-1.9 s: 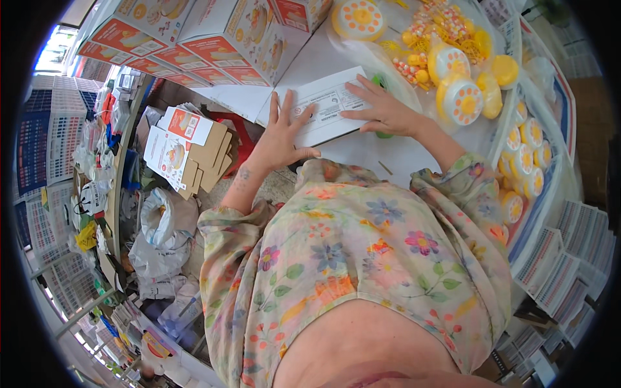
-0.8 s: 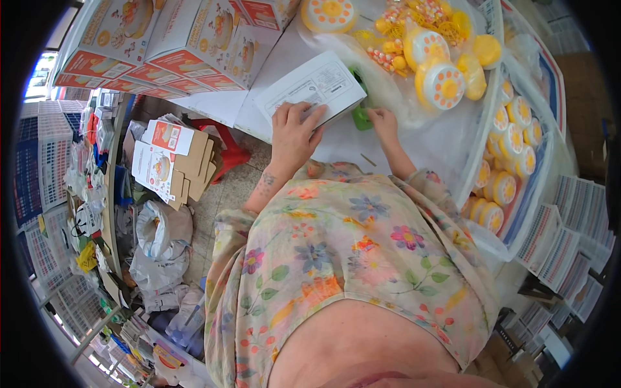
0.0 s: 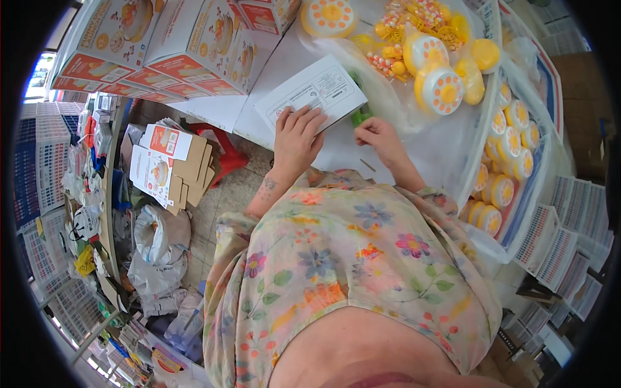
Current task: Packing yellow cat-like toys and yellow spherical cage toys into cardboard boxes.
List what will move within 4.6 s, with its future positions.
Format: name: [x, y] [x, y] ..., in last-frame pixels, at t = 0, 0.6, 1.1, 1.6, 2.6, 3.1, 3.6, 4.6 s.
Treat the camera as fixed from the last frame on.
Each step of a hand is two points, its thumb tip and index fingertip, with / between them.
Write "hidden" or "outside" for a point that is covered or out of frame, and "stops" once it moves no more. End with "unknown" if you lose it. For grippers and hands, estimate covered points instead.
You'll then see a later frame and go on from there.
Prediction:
white printed cardboard box: [312, 98] [311, 97] [311, 96] [319, 115] [296, 109] [295, 109] [296, 109] [286, 110]
round yellow and white toy with orange dots: [440, 91] [440, 91] [440, 91] [440, 91] [445, 90] [420, 104] [438, 144] [289, 119]
left hand: [321, 134]/[326, 117] [318, 135]/[333, 117] [316, 136]/[329, 116] [253, 115]/[254, 107] [268, 143]/[249, 128] [306, 157]/[308, 131] [311, 158]/[309, 131] [303, 151]/[294, 138]
right hand: [359, 130]/[359, 131] [335, 126]/[335, 127] [332, 124]/[340, 123] [373, 102]/[364, 108] [403, 97]/[395, 77] [430, 103]/[416, 87] [444, 144]/[440, 114] [336, 97]/[332, 81]

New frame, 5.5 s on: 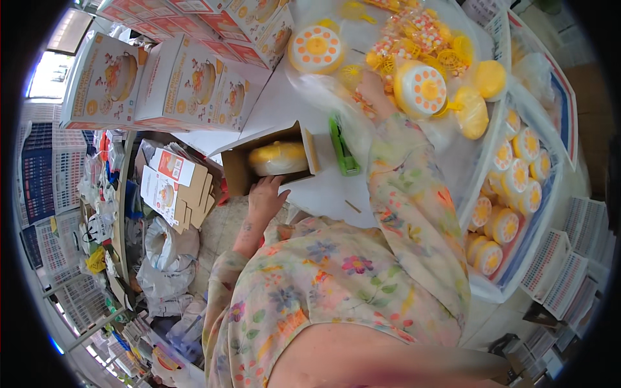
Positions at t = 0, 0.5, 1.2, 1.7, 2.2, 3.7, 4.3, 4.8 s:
white printed cardboard box: [269, 159] [266, 158] [252, 160] [252, 160] [252, 160] [275, 138] [263, 153] [263, 153]
clear bag of small yellow and orange toy pieces: [369, 99] [376, 103] [344, 160] [279, 166] [265, 163] [269, 162] [253, 175] [253, 175]
left hand: [287, 192]/[281, 177] [283, 191]/[279, 178] [306, 183]/[296, 150] [289, 180]/[282, 153] [271, 171]/[265, 152] [261, 168]/[262, 157] [291, 211]/[297, 205] [295, 224]/[300, 217]
right hand: [361, 85]/[363, 75] [383, 105]/[373, 83] [371, 153]/[368, 111] [282, 176]/[280, 137] [271, 163]/[266, 147] [284, 169]/[281, 154] [381, 104]/[380, 100] [414, 78]/[424, 73]

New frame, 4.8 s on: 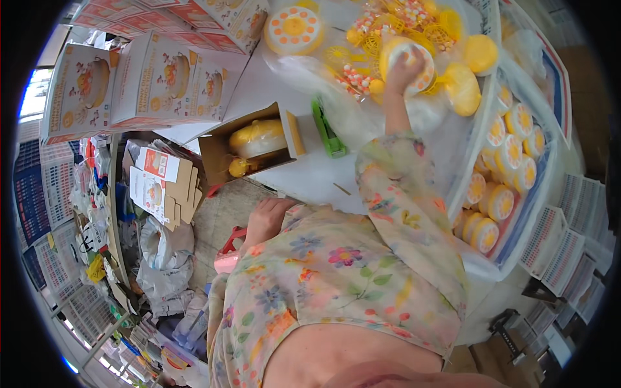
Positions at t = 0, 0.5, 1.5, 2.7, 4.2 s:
yellow plastic cage toy: hidden [393, 44] [366, 60] [370, 170] [294, 163]
yellow plastic cage toy: hidden hidden [343, 58] [320, 141] hidden
left hand: [286, 211]/[290, 205] [289, 208]/[293, 203] [286, 218]/[288, 210] [279, 179]/[269, 149] [285, 188]/[279, 166]
right hand: [402, 54]/[412, 49] [436, 81]/[450, 78] [369, 61]/[380, 58] [362, 146]/[362, 135] [309, 183]/[295, 122]

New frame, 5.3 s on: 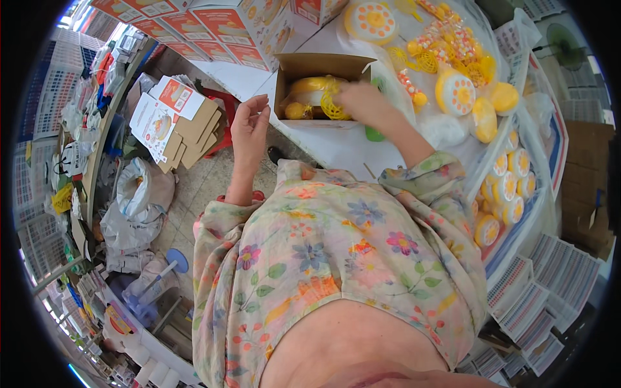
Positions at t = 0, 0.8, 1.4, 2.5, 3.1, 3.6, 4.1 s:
white printed cardboard box: [322, 90] [318, 100] [321, 104] [322, 102] [319, 102] [324, 99] [328, 100]
yellow plastic cage toy: [336, 103] [333, 116] hidden hidden hidden hidden hidden
left hand: [267, 111]/[264, 99] [300, 115]/[280, 96] [277, 109]/[283, 89] [300, 129]/[314, 88] [300, 137]/[309, 101] [319, 134]/[330, 106] [318, 133]/[327, 108]
right hand: [346, 112]/[337, 101] [342, 105]/[361, 85] [346, 105]/[354, 81] [345, 121]/[331, 87] [338, 130]/[329, 96] [350, 122]/[352, 98] [420, 103]/[434, 95]

